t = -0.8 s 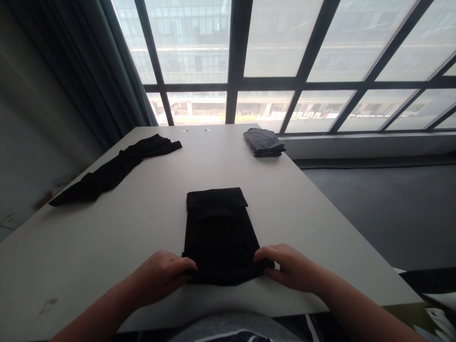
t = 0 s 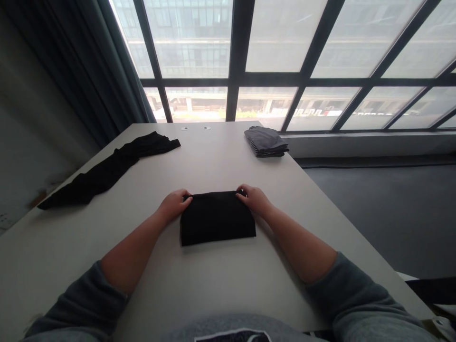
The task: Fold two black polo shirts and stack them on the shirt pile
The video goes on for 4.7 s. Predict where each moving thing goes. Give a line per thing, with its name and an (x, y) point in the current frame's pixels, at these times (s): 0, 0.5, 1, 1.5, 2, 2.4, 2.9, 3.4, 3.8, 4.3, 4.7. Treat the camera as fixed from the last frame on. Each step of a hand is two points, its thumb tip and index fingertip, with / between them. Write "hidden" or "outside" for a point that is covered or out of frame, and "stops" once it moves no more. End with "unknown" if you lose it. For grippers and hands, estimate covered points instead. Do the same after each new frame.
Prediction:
black polo shirt: (217, 218) (218, 222) (216, 221) (218, 221) (220, 219) (219, 219) (218, 220) (214, 216) (228, 158) (257, 110) (260, 120)
left hand: (191, 198)/(191, 198) (218, 206)/(219, 196) (200, 200)/(203, 194) (201, 200)/(205, 194) (211, 196)/(212, 195) (210, 194)/(211, 196) (208, 195)/(211, 195) (198, 193)/(198, 197) (195, 191)/(196, 192) stops
right hand: (238, 195)/(237, 193) (222, 209)/(220, 196) (225, 205)/(227, 191) (228, 201)/(227, 191) (232, 195)/(233, 191) (232, 195)/(233, 191) (235, 200)/(234, 185) (234, 204)/(223, 197) (237, 144)/(231, 140) (264, 118)/(269, 110) unknown

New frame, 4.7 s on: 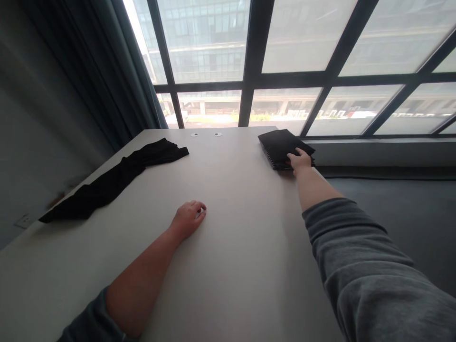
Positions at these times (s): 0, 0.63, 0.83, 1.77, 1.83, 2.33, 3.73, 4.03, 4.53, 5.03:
black polo shirt: (281, 128) (286, 147) stops
black polo shirt: (118, 178) (118, 178) (118, 178) (118, 178) (118, 178) (117, 174) (172, 203) (169, 208) (177, 221) (179, 219)
left hand: (203, 212)/(205, 211) (202, 214)/(204, 212) (202, 216)/(204, 213) (151, 215)/(155, 205) (133, 213)/(137, 203) (75, 218)/(75, 213) (187, 273)/(193, 271) (179, 270)/(187, 267) (195, 285)/(195, 274) (185, 277)/(187, 256)

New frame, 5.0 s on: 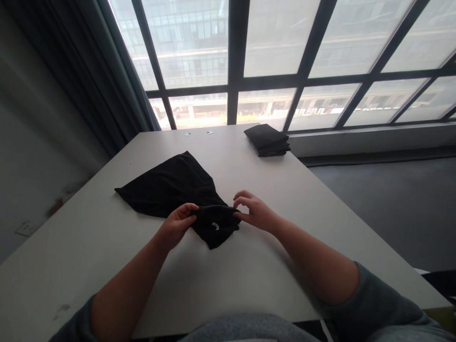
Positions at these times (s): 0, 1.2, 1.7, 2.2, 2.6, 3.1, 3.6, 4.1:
left hand: (198, 217)/(196, 209) (203, 226)/(207, 230) (206, 233)/(209, 236) (193, 222)/(190, 232) (195, 225)/(200, 225) (192, 223)/(198, 228) (189, 216)/(196, 217) (203, 226)/(192, 229)
right hand: (236, 214)/(236, 210) (228, 214)/(229, 212) (223, 232)/(222, 232) (225, 230)/(227, 237) (220, 232)/(218, 228) (225, 234)/(224, 233) (227, 214)/(222, 204) (234, 206)/(233, 206)

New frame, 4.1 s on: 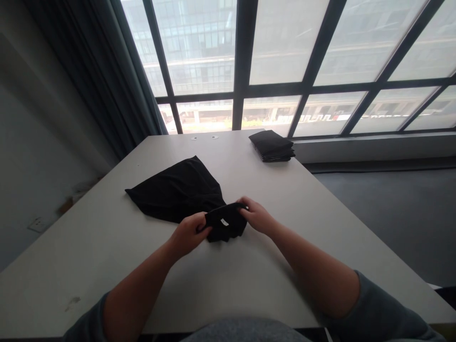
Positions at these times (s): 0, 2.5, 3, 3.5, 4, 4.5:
black polo shirt: (190, 193) (178, 226) (191, 236) (193, 174) (198, 181) (196, 179)
left hand: (209, 227)/(198, 230) outside/(17, 171) (96, 110)/(96, 103) (144, 53)/(147, 66) (134, 92)/(140, 96) (125, 92)/(117, 97)
right hand: (239, 209)/(238, 209) (315, 154)/(301, 156) (247, 111)/(256, 113) (228, 55)/(236, 55) (287, 74)/(281, 82) (269, 84)/(271, 95)

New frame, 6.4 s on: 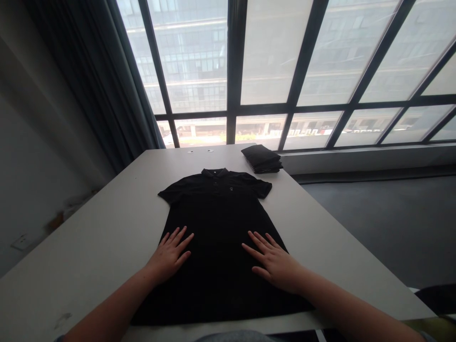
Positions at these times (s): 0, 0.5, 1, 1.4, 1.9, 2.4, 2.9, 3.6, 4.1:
left hand: (189, 253)/(194, 235) (169, 194)/(162, 195) unknown
right hand: (250, 270)/(241, 246) (261, 194)/(262, 188) (259, 191)/(262, 188) (259, 191)/(261, 188) (259, 191)/(262, 188) (262, 190)/(264, 190) (264, 189)/(266, 186) (270, 186)/(272, 181) (276, 179)/(272, 175)

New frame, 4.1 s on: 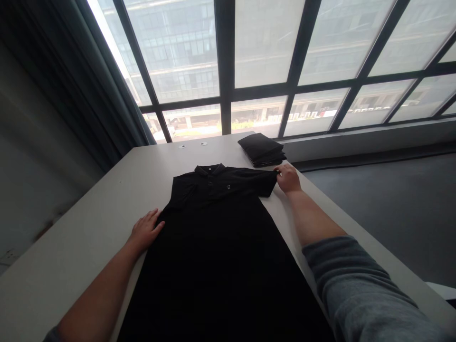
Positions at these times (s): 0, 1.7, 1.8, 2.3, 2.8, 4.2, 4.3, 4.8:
black polo shirt: (215, 233) (231, 236) (234, 237) (231, 233) (221, 234) (214, 236) (214, 235) (216, 228)
left hand: (161, 222)/(160, 211) (258, 178)/(256, 177) (257, 178)/(253, 175) (250, 175)/(243, 169) (160, 229)/(159, 218) (159, 243)/(159, 227) (159, 244)/(160, 226) (185, 192)/(182, 186)

